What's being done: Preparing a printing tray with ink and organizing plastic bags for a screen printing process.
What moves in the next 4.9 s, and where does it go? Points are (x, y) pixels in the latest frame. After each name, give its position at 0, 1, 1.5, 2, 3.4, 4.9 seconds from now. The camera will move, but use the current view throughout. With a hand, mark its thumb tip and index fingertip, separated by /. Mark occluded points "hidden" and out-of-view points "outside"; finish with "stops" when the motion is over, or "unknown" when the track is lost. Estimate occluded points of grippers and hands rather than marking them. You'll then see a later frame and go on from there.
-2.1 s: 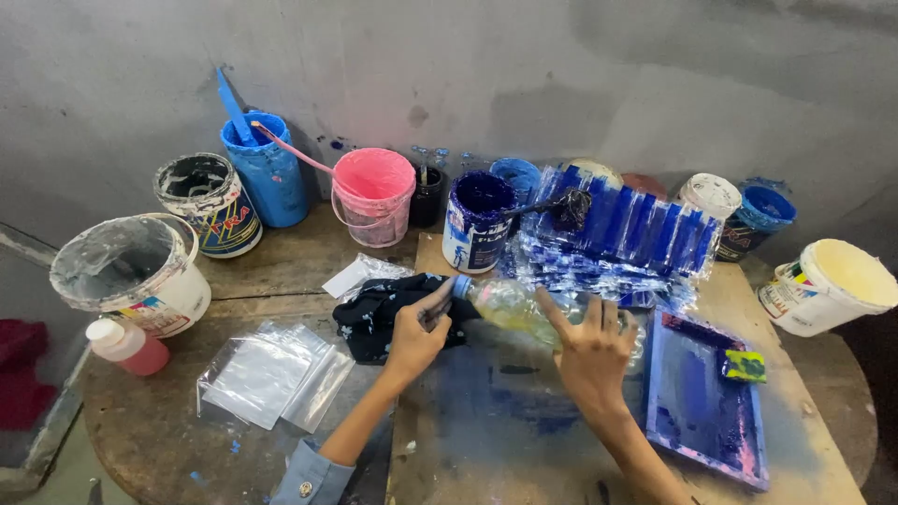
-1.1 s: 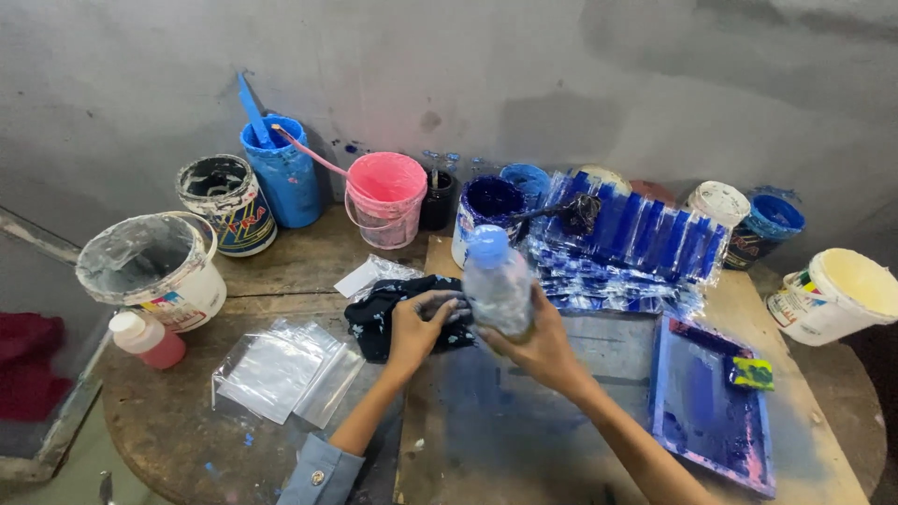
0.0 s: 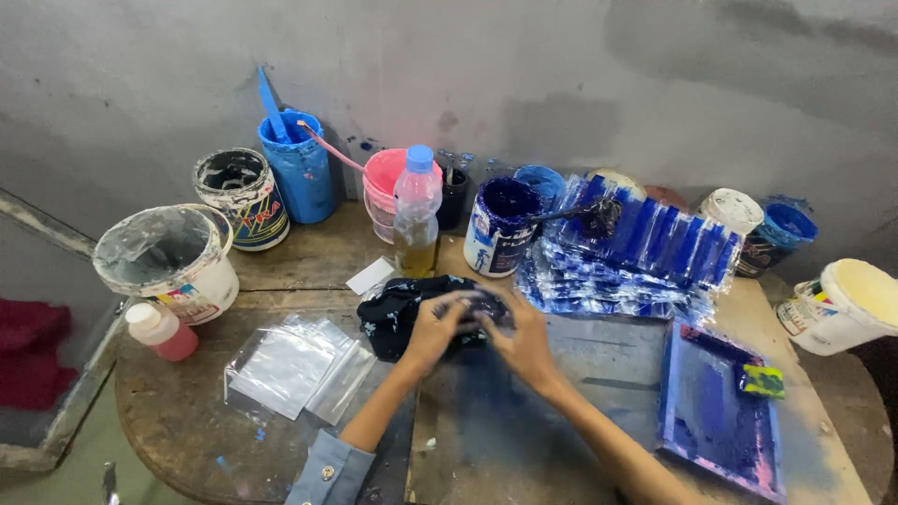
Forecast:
black floral cloth rag: (410, 314) (410, 314) (410, 314) (410, 314) (486, 312) (483, 331)
left hand: (476, 300)/(483, 292) (456, 289)/(507, 299) (440, 291)/(505, 304) (433, 283)/(487, 283) (453, 290)/(476, 287) (446, 303)/(494, 297)
right hand: (469, 317)/(471, 292) (520, 339)/(512, 308) (510, 339)/(485, 323) (539, 328)/(514, 317) (553, 365)/(523, 358) (518, 364)/(466, 344)

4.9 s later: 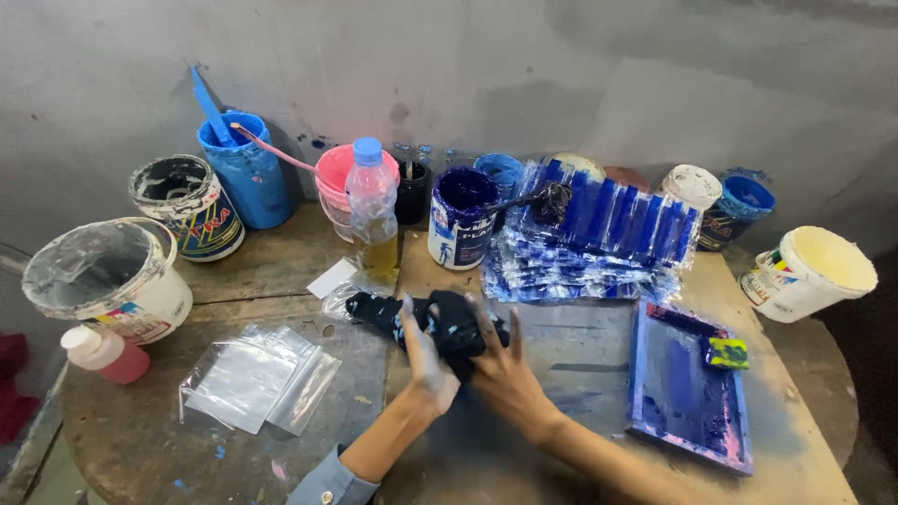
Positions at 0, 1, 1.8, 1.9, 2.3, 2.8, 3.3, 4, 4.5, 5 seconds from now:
black floral cloth rag: (446, 325) (410, 309) (440, 333) (440, 335) (430, 322) (444, 316) (443, 314) (464, 320) (454, 326) (455, 325)
left hand: (404, 300)/(456, 290) (342, 293)/(394, 267) (410, 303)/(442, 309) (406, 300)/(441, 308) (378, 288)/(423, 284) (474, 348)/(505, 337) (480, 340)/(496, 331) (444, 305)/(451, 313) (462, 316)/(469, 315) (432, 296)/(470, 295)
right hand: (484, 357)/(429, 341) (490, 422)/(453, 439) (477, 404)/(469, 415) (491, 423)/(467, 440) (474, 413)/(469, 426) (492, 371)/(493, 382) (495, 385)/(486, 397) (491, 359)/(482, 371) (506, 391)/(476, 409) (509, 347)/(461, 328)

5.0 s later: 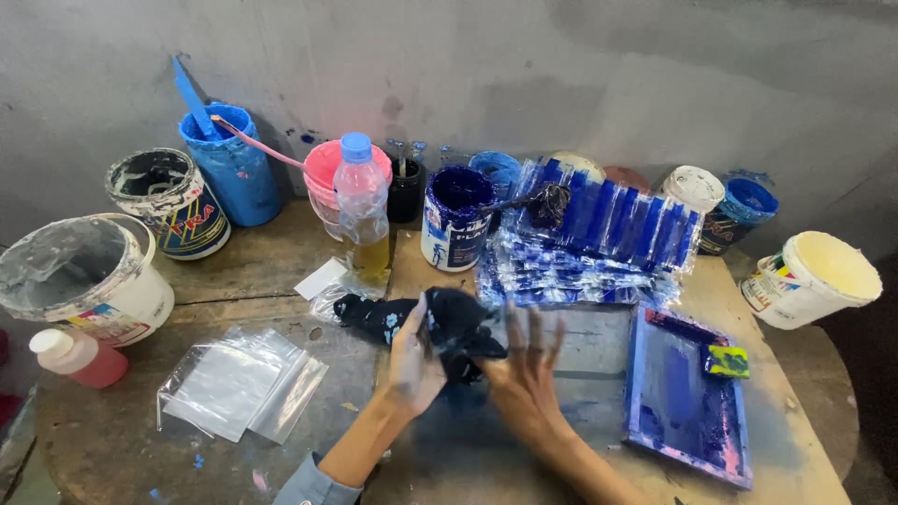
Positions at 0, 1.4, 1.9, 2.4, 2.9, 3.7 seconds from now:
black floral cloth rag: (446, 330) (456, 358) (459, 363) (446, 347) (414, 304) (441, 346)
left hand: (423, 298)/(464, 298) (465, 327)/(477, 362) (463, 318)/(466, 355) (413, 308)/(444, 310) (361, 303)/(384, 270) (523, 373)/(507, 399)
right hand: (503, 352)/(453, 333) (481, 376)/(468, 342) (477, 383)/(479, 325) (483, 386)/(480, 324) (586, 303)/(521, 278) (508, 334)/(532, 286)

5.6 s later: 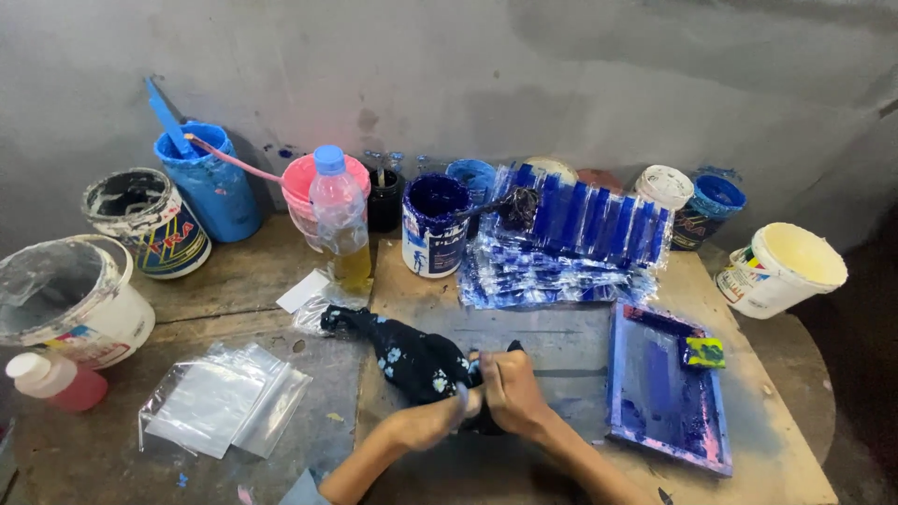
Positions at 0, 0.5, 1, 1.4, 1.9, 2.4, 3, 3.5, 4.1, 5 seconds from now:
black floral cloth rag: (428, 365) (447, 359) (441, 391) (443, 382) (447, 388) (445, 393) (423, 368) (418, 372) (412, 368) (409, 369)
left hand: (468, 390)/(482, 412) (384, 318)/(453, 292) (330, 300)/(387, 262) (377, 307)/(457, 298) (376, 312)/(454, 298) (353, 311)/(431, 276) (406, 335)/(498, 314) (426, 343)/(496, 325) (413, 321)/(492, 312) (427, 331)/(508, 339)
right hand: (483, 356)/(484, 390) (475, 367)/(475, 334) (445, 440)/(414, 422) (462, 402)/(442, 344) (469, 393)/(460, 375) (471, 415)/(481, 384) (464, 384)/(458, 378) (482, 348)/(482, 340) (424, 434)/(411, 419) (423, 452)/(408, 434)

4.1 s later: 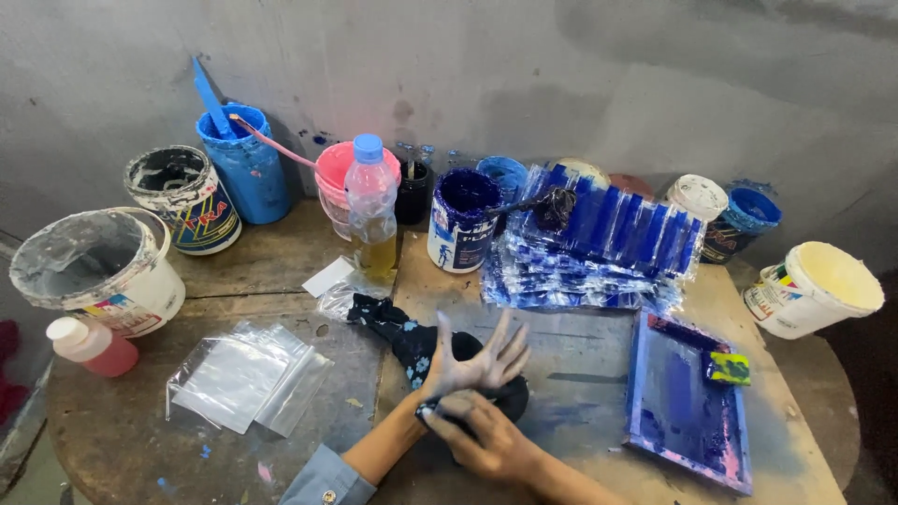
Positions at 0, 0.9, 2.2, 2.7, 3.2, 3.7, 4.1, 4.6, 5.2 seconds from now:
black floral cloth rag: (435, 358) (432, 358) (439, 363) (434, 364) (432, 362) (437, 383) (455, 396) (455, 406) (457, 409)
left hand: (437, 312)/(515, 308) (447, 323)/(530, 337) (489, 346)/(477, 296) (472, 325)/(462, 290) (469, 327)/(493, 298) (409, 308)/(477, 287) (395, 305)/(457, 278) (384, 302)/(447, 273) (386, 310)/(451, 275)
right hand: (443, 423)/(431, 407) (441, 440)/(428, 421) (486, 371)/(485, 353) (443, 437)/(428, 426) (482, 372)/(477, 362) (464, 411)/(453, 392) (458, 416)/(448, 401) (471, 387)/(466, 375) (474, 380)/(471, 367)

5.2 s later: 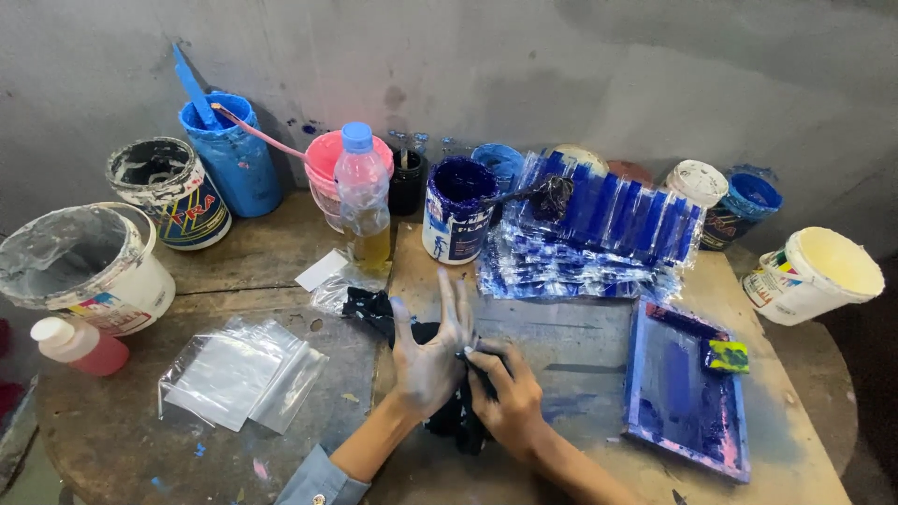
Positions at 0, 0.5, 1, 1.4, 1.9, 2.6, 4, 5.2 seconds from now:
black floral cloth rag: (455, 400) (456, 395) (446, 397) (458, 397) (460, 395) (456, 400) (467, 368) (473, 372)
left hand: (381, 301)/(447, 265) (383, 296)/(422, 275) (372, 298)/(423, 270) (386, 293)/(453, 265) (385, 287)/(460, 268) (385, 285)/(459, 265) (439, 296)/(518, 302) (464, 331)/(499, 284)
right hand: (471, 371)/(469, 358) (474, 365)/(474, 354) (453, 392)/(452, 381) (474, 366)/(476, 358) (477, 368)/(478, 361) (473, 371)/(473, 363) (532, 319)/(534, 309) (518, 342)/(514, 318)

